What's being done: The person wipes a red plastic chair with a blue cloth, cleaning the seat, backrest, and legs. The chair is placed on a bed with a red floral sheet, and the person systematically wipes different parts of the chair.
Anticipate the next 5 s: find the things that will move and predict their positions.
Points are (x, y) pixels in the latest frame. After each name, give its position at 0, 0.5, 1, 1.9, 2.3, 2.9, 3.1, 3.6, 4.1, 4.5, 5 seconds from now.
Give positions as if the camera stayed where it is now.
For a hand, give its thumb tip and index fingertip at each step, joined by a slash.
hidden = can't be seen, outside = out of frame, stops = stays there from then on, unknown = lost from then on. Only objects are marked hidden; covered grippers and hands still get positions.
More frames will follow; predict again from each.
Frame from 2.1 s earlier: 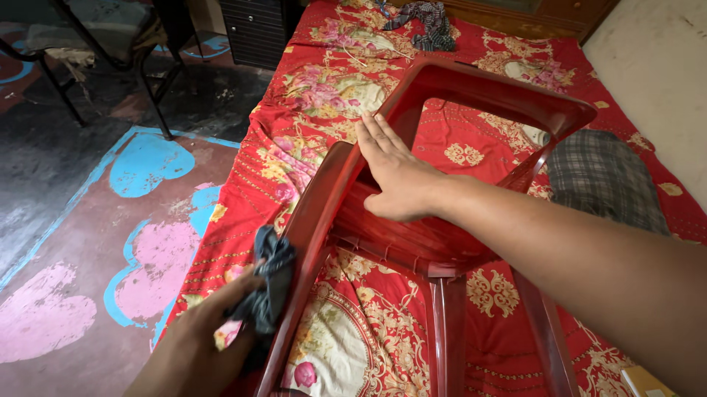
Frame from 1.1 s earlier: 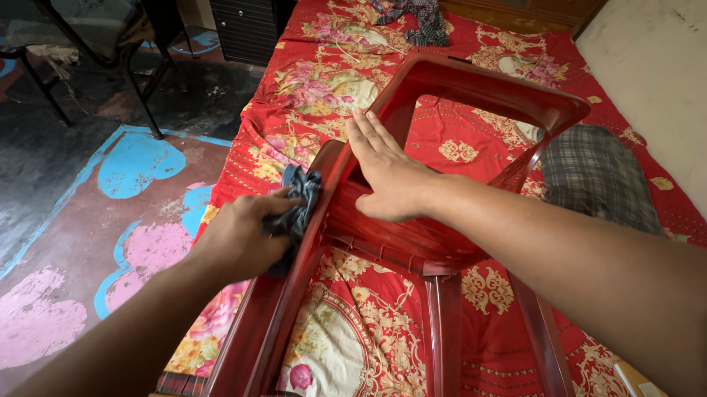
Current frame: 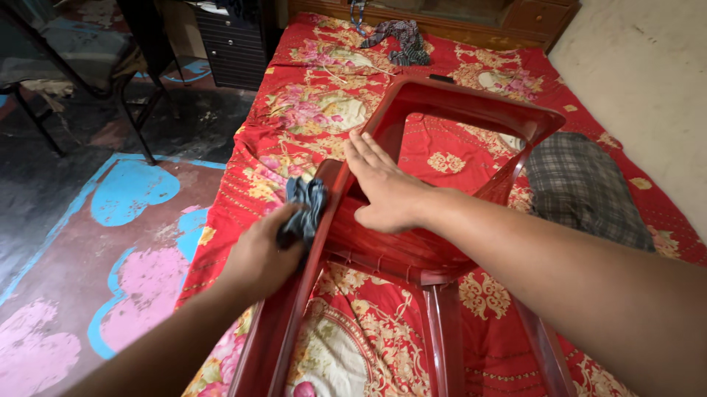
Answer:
red plastic chair: (409, 248) (403, 250) (404, 250) (404, 247) (404, 248) (401, 244) (396, 245) (382, 249) (379, 221) (382, 217) (369, 224)
blue cleaning cloth: (303, 212) (256, 341) (253, 354) (230, 334) (259, 279) (301, 210) (307, 209) (247, 276) (203, 280) (171, 217) (142, 215)
left hand: (302, 242)/(304, 208) (247, 389)/(260, 331) outside/(255, 351) (213, 390)/(229, 329) (255, 313)/(260, 269) (300, 238)/(303, 209) (307, 235)/(308, 203) (242, 289)/(242, 265) (202, 289)/(196, 267) (179, 225)/(166, 215) (155, 219)/(134, 210)
right hand: (365, 210)/(351, 140) (363, 206)/(351, 134) (357, 215)/(350, 137) (507, 297)/(516, 267) (519, 313)/(519, 315) (460, 335)/(521, 293) (337, 317)/(386, 294) (296, 301)/(298, 314) (400, 234)/(400, 244) (513, 264)/(484, 268) (573, 302)/(517, 326)

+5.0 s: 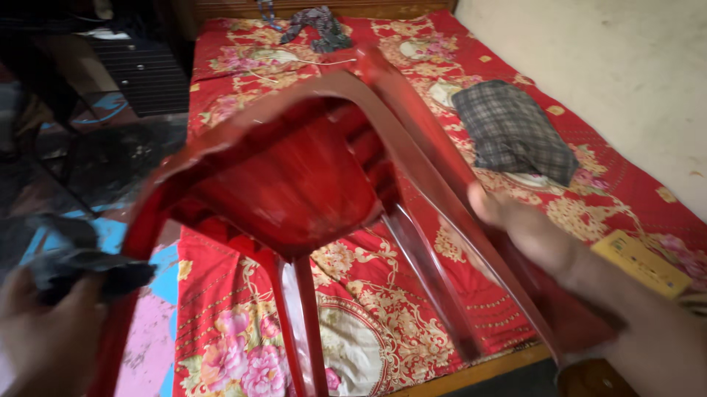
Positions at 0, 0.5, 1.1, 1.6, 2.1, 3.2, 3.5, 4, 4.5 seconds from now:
red plastic chair: (309, 193) (345, 211) (353, 209) (393, 189) (343, 209) (348, 213) (349, 209) (344, 209) (354, 218)
blue cleaning cloth: (83, 268) (171, 277) (228, 248) (321, 183) (356, 149) (379, 149) (426, 138) (372, 150) (291, 174)
left hand: (99, 268)/(72, 266) (183, 283)/(160, 278) (234, 255)/(199, 241) (337, 222)/(319, 183) (291, 282)/(234, 230) (286, 284)/(235, 226) (283, 284)/(231, 229) stops
right hand: (484, 193)/(455, 231) (478, 244)/(484, 228) (469, 240)/(503, 181) (307, 206)/(304, 193) (369, 170)/(345, 140) (407, 171)/(379, 147) (436, 158)/(436, 131) (373, 167)/(372, 119) (316, 195)/(274, 171)

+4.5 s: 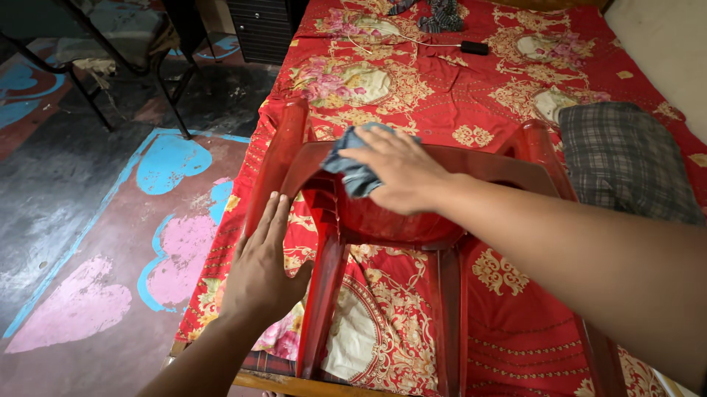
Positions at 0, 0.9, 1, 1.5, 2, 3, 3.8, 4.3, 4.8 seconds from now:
red plastic chair: (403, 226) (399, 210) (401, 211) (384, 215) (378, 227) (413, 247) (420, 229) (417, 238) (415, 224)
blue cleaning cloth: (359, 158) (515, 170) (510, 169) (410, 154) (316, 161) (279, 245) (277, 295) (292, 197) (280, 261)
left hand: (309, 264)/(282, 190) (306, 261)/(281, 188) (304, 261)/(279, 190) (306, 269)/(278, 198) (304, 297)/(257, 231) (283, 318)/(204, 272) (291, 322)/(218, 271) (261, 339)/(250, 296) (286, 350)/(231, 297)
right hand: (376, 187)/(344, 149) (510, 185)/(516, 148) (504, 183)/(513, 147) (409, 177)/(409, 132) (329, 183)/(307, 151) (309, 274)/(266, 255) (295, 336)/(253, 307) (306, 217)/(278, 198) (295, 293)/(260, 265)

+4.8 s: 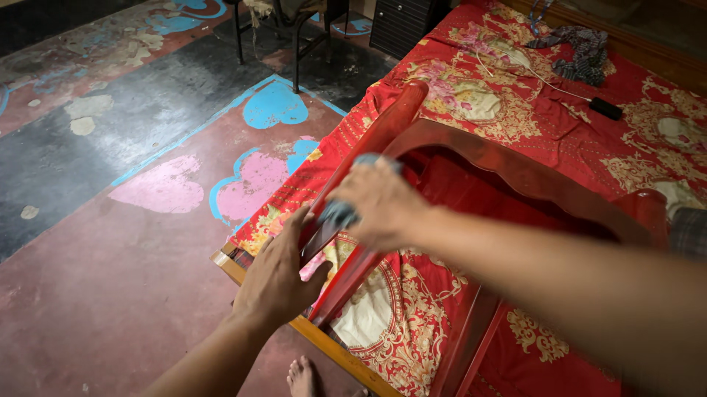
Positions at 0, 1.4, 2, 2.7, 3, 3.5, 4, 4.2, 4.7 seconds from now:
red plastic chair: (486, 215) (468, 211) (459, 229) (457, 230) (460, 219) (460, 212) (474, 218) (483, 224) (490, 231)
blue cleaning cloth: (351, 198) (354, 181) (360, 180) (363, 170) (325, 226) (391, 144) (455, 137) (503, 161) (645, 247)
left hand: (326, 267)/(305, 204) (326, 268)/(306, 202) (325, 267)/(305, 202) (324, 267)/(305, 200) (323, 271)/(305, 200) (323, 270)/(305, 202) (384, 256)/(376, 180) (398, 250)/(398, 170) (425, 233)/(424, 156)
right hand: (352, 229)/(334, 194) (353, 202)/(365, 190) (360, 194)/(366, 191) (366, 185)/(369, 178) (329, 265)/(310, 227) (393, 150)/(384, 143) (456, 148)/(468, 119) (504, 174)/(519, 142) (642, 245)/(651, 236)

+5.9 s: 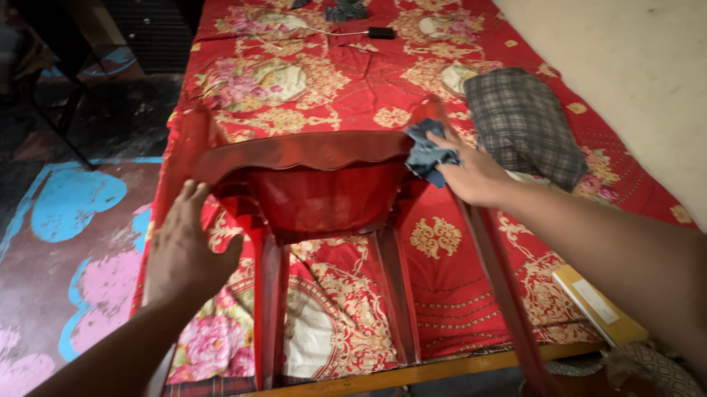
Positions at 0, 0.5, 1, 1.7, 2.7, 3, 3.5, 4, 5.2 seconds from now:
red plastic chair: (331, 207) (354, 202) (366, 196) (371, 200) (373, 187) (372, 186) (356, 192) (360, 192) (366, 187)
blue cleaning cloth: (429, 152) (477, 241) (456, 192) (434, 149) (523, 309) (512, 314) (470, 200) (478, 218) (455, 184)
left hand: (240, 239)/(200, 185) (345, 200)/(330, 125) (368, 208)/(366, 141) (374, 208)/(368, 145) (378, 198)/(375, 133) (378, 197)/(374, 135) (376, 202)/(369, 137) (376, 208)/(371, 139) (369, 205)/(364, 139)
right hand: (440, 167)/(430, 133) (482, 259)/(477, 214) (457, 202)/(456, 168) (441, 159)/(444, 165) (522, 334)/(527, 286) (520, 353)/(519, 290) (470, 211)/(454, 189) (481, 232)/(475, 199) (456, 193)/(441, 174)

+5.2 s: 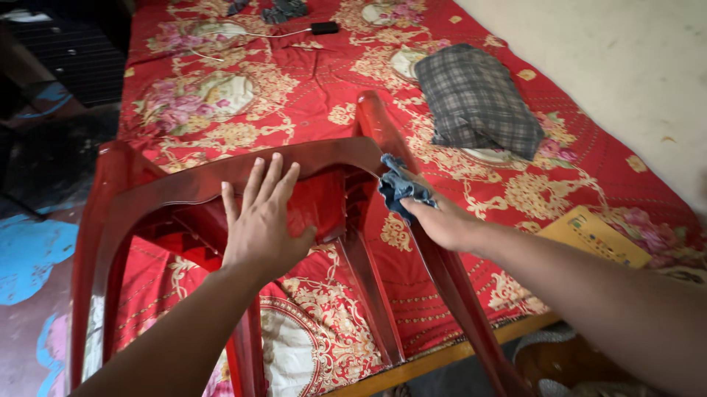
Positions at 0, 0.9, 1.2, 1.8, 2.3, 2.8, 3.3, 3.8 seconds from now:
blue cleaning cloth: (402, 189) (396, 165) (380, 143) (363, 122) (378, 133) (374, 131) (361, 118) (379, 135)
left hand: (310, 231)/(291, 162) (310, 230)/(290, 165) (317, 222)/(302, 163) (343, 229)/(317, 166) (331, 228)/(312, 167) (329, 225)/(309, 164) stops
right hand: (403, 199)/(388, 179) (416, 195)/(396, 157) (399, 168)/(383, 141) (380, 145)/(364, 113) (402, 153)/(377, 134) (396, 157)/(371, 130) (377, 135)/(361, 113) (404, 161)/(381, 134)

